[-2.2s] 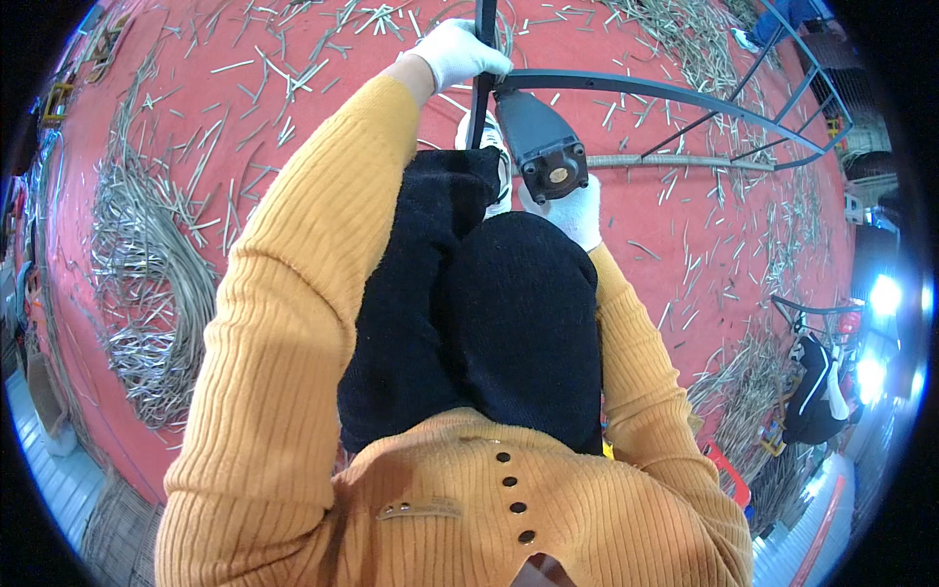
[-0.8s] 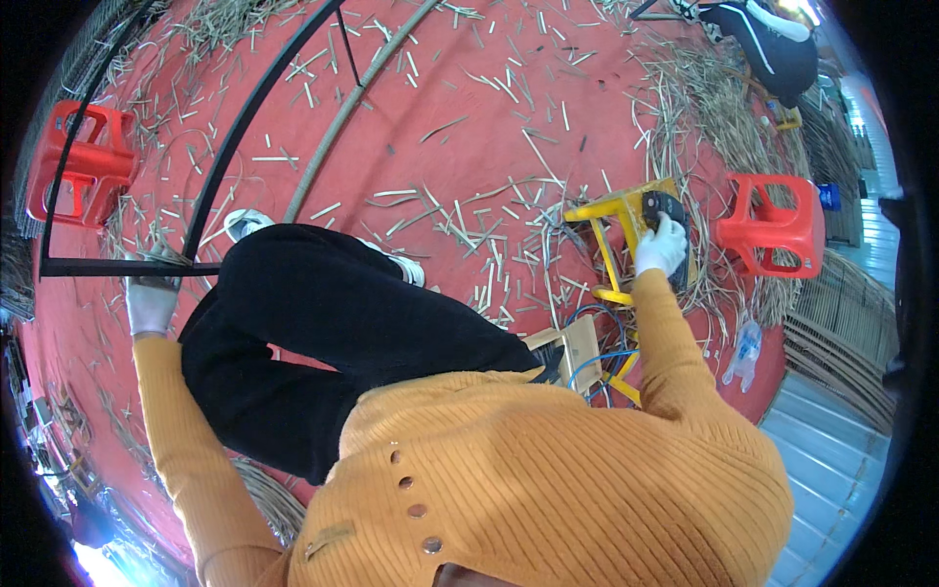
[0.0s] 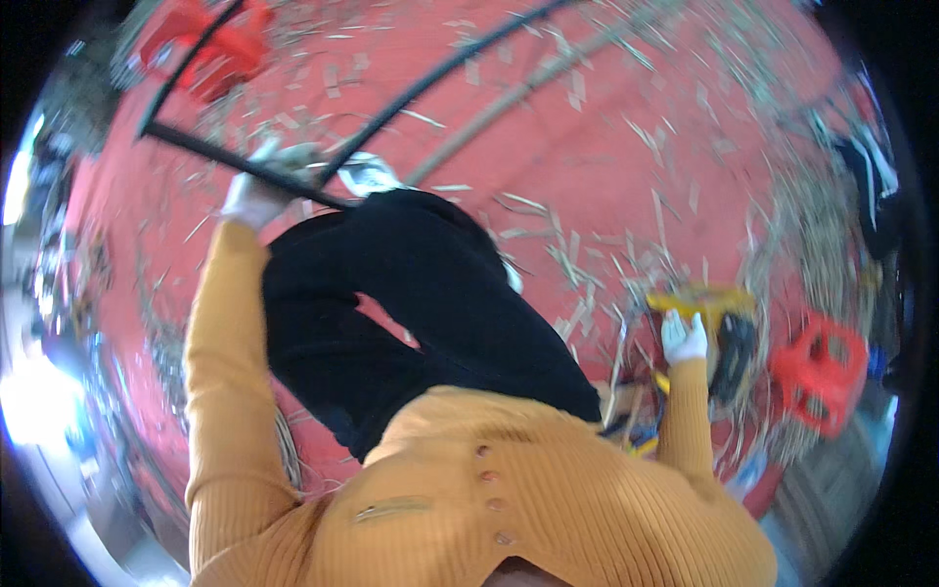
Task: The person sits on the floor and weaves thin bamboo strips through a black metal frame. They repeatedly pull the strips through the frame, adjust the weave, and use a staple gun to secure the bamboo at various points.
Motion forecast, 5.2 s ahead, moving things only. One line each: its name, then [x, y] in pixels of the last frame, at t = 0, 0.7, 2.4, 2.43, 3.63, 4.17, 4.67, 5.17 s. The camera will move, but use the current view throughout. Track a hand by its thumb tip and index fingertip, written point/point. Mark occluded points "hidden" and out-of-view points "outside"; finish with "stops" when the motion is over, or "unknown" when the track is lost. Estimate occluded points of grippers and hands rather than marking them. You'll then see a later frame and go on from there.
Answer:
black metal frame: [411, 91] [427, 54] [423, 40] [425, 40] [430, 38] [422, 42] [424, 41] [426, 32]
bunch of thin bamboo strips: hidden [282, 189] [350, 182] [352, 182] [375, 138] [334, 164] [336, 134] [391, 163]
left hand: [300, 164]/[316, 162] [312, 180]/[324, 184] [308, 155]/[298, 143] [308, 155]/[298, 143] [316, 158]/[307, 149] [314, 149]/[307, 143] [309, 145]/[315, 133] [308, 135]/[312, 118]
right hand: [691, 307]/[675, 305] [323, 166]/[313, 162] [326, 167]/[335, 172] [327, 166]/[337, 168] [305, 126]/[316, 129] [329, 176]/[342, 176] [316, 120]/[333, 118] [415, 187]/[426, 181]

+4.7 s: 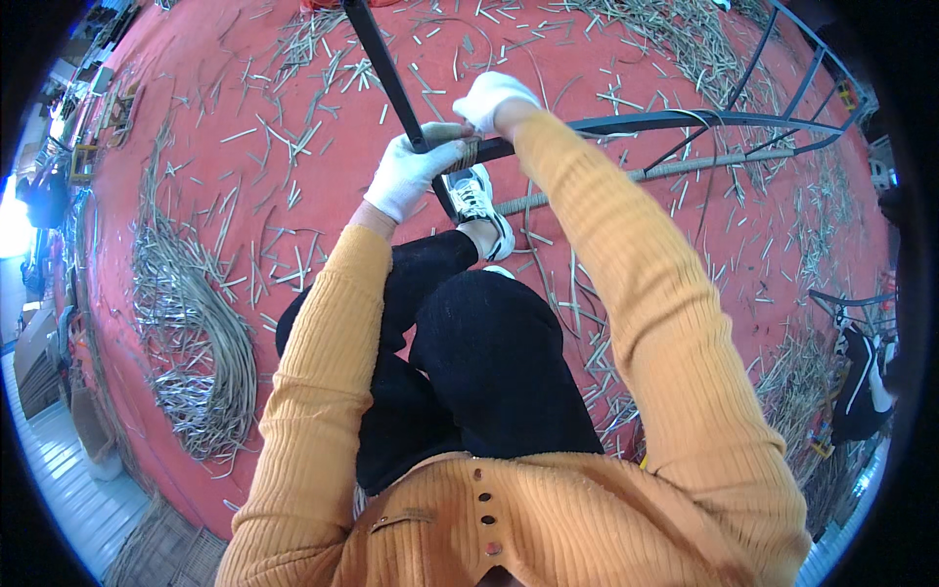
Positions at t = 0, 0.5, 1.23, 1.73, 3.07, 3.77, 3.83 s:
bunch of thin bamboo strips: [472, 135] [519, 202] [610, 223] [462, 145] [473, 129] [506, 206] [541, 236]
left hand: [459, 143]/[465, 129] [459, 128]/[466, 108] [445, 128]/[451, 113] [442, 157]/[445, 126] [451, 166]/[459, 140] [483, 151]/[471, 143] [482, 140]/[469, 134]
right hand: [460, 108]/[476, 114] [533, 242]/[541, 238] [645, 383]/[642, 367] [460, 138]/[461, 141] [465, 98]/[462, 113] [521, 251]/[528, 244] [574, 313]/[582, 304]

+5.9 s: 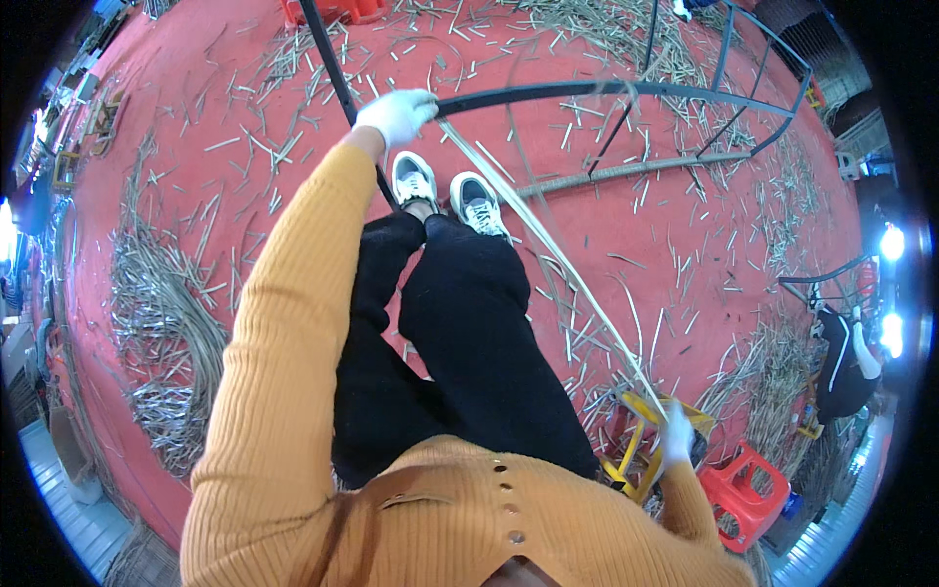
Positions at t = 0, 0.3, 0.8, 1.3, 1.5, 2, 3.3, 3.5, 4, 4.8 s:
black metal frame: [580, 88] [577, 100] [578, 121] [590, 123] [586, 123] [579, 95] [562, 118] stops
bunch of thin bamboo strips: [555, 252] [477, 180] [454, 176] [455, 132] [499, 120] [558, 240] [434, 129] [450, 100] [501, 136] [611, 264]
left hand: [437, 111]/[433, 103] [441, 123]/[439, 122] [445, 154]/[441, 141] [459, 159]/[450, 139] [456, 153]/[449, 144] [450, 115]/[446, 113] [429, 153]/[430, 140] [435, 152]/[430, 139] [434, 138]/[428, 146] [429, 130]/[427, 128]
right hand: [663, 409]/[665, 407] [652, 361]/[657, 351] [456, 174]/[449, 189] [442, 100]/[438, 124] [481, 148]/[486, 138] [629, 377]/[632, 373] [425, 83]/[414, 102] [476, 83]/[478, 80] [457, 167]/[457, 148] [731, 452]/[736, 453]

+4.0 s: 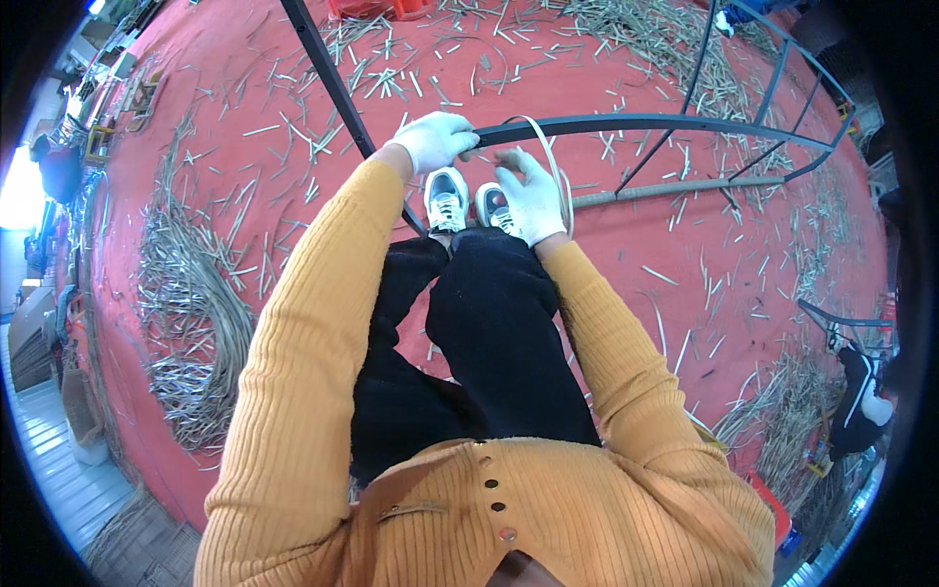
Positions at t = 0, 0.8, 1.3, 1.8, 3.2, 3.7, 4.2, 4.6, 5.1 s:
black metal frame: [602, 123] [605, 123] [567, 124] [553, 121] [577, 131] [559, 104] [572, 135] stops
bunch of thin bamboo strips: [543, 144] [642, 280] [475, 192] [446, 164] [473, 113] [540, 226] [481, 174] [473, 130] [487, 173]
left hand: [476, 141]/[470, 149] [471, 133]/[469, 130] [424, 146]/[425, 145] [422, 148]/[427, 132] [460, 156]/[459, 143] [460, 124]/[457, 112] [465, 154]/[465, 149] [471, 161]/[473, 139] [479, 156]/[474, 158]
right hand: [497, 172]/[499, 152] [740, 482]/[744, 484] [531, 205]/[524, 185] [447, 155]/[445, 177] [488, 116]/[491, 120] [608, 348]/[613, 337] [493, 185]/[490, 174] [464, 95]/[459, 108] [483, 175]/[481, 181]

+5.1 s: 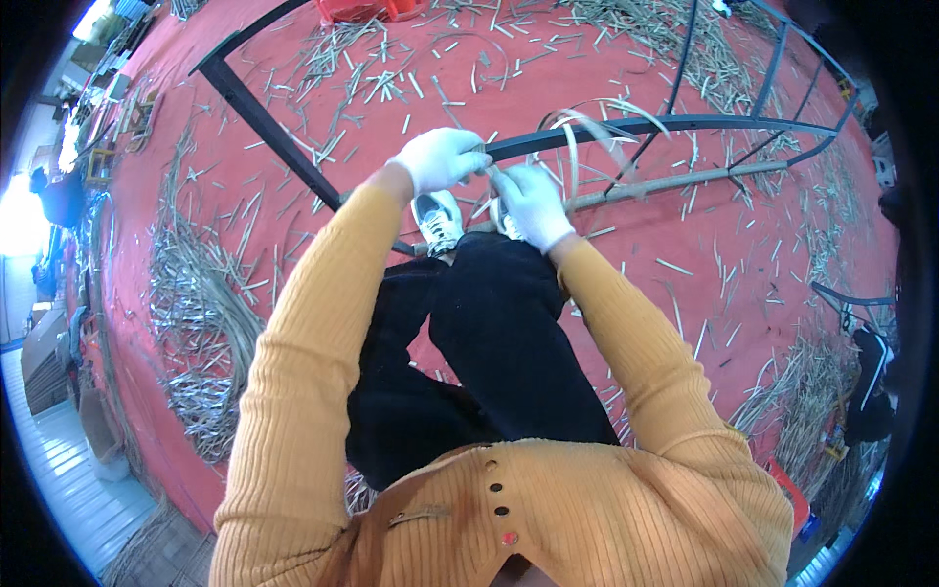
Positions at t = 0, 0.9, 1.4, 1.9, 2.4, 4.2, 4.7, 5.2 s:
black metal frame: [580, 134] [578, 122] [581, 128] [574, 105] [585, 120] [568, 133] [580, 137] [556, 130]
bunch of thin bamboo strips: [496, 176] [526, 202] [546, 207] [637, 292] [652, 277] [493, 122] [488, 139] [510, 84]
left hand: [486, 160]/[481, 162] [498, 146]/[491, 149] [503, 147]/[495, 138] [493, 122]/[486, 120] [502, 135]/[494, 130] [480, 165]/[473, 149] [470, 150]/[470, 144] [492, 152]/[472, 122]
right hand: [491, 179]/[490, 185] [541, 231]/[541, 217] [573, 265]/[580, 263] [748, 485]/[720, 489] [670, 467]/[667, 453] [480, 119]/[491, 117] [491, 88]/[479, 109] [516, 173]/[508, 184]

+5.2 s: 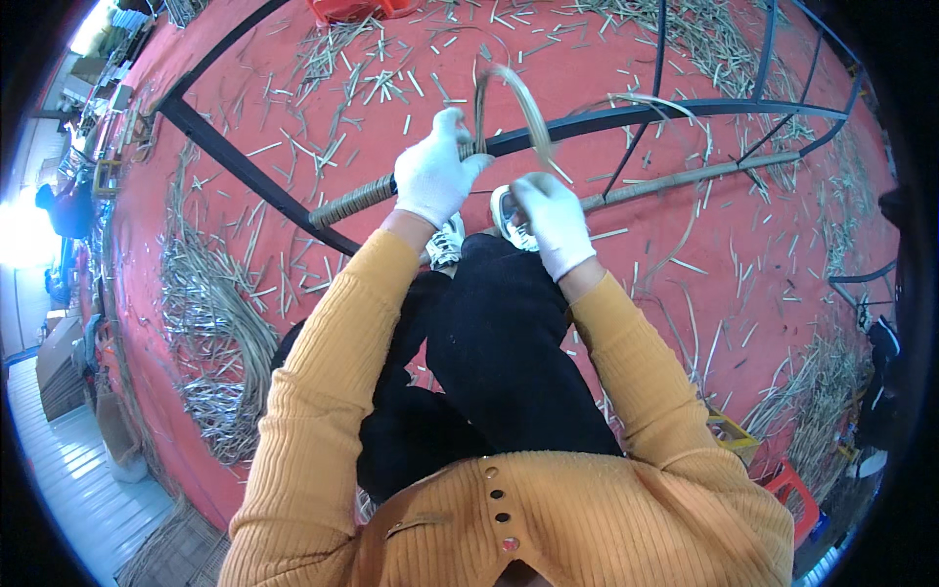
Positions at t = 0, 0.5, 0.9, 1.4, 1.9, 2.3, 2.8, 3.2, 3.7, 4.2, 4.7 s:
black metal frame: [558, 129] [566, 136] [585, 130] [567, 135] [584, 106] [595, 181] [551, 134] [564, 131] [549, 135] [566, 133] [544, 104]
bunch of thin bamboo strips: [506, 81] [496, 172] [499, 138] [506, 162] [638, 312] [682, 313] [503, 174] [476, 146] [568, 155] [495, 128] [532, 185]
left hand: [490, 156]/[467, 124] [467, 166]/[471, 148] [489, 171]/[485, 152] [495, 162]/[487, 154] [483, 135]/[481, 133] [514, 209]/[508, 199] [470, 163]/[466, 150] [463, 159]/[462, 141] [492, 157]/[483, 159] [497, 168]/[493, 136] [492, 122]/[484, 113]
right hand: [515, 178]/[509, 189] [480, 166]/[474, 172] [463, 93]/[468, 113] [500, 188]/[496, 193] [729, 502]/[707, 519] [709, 289]/[716, 274] [481, 170]/[473, 164] [480, 137]/[477, 153] [497, 170]/[504, 161] [483, 87]/[489, 101] [554, 239]/[560, 234]

